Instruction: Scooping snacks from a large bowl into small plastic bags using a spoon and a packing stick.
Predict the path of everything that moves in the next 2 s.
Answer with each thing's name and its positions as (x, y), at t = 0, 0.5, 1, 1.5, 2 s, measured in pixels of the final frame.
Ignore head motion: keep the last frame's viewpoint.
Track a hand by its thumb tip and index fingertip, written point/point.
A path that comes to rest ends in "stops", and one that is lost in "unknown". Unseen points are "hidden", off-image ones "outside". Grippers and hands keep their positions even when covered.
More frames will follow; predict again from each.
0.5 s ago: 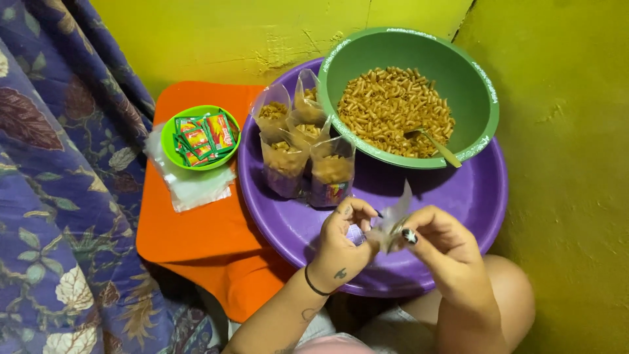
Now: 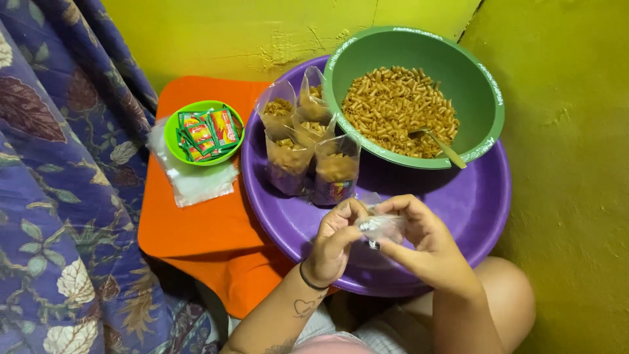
small clear plastic bag: (379, 225) (377, 240) (373, 234) (390, 229) (380, 219)
left hand: (363, 230)/(361, 229) (366, 232)/(356, 241) (351, 224)/(355, 227) (378, 226)/(369, 217) (358, 223)/(350, 212)
right hand: (378, 246)/(381, 214) (387, 261)/(395, 227) (393, 242)/(383, 222) (413, 232)/(400, 229) (394, 217)/(408, 200)

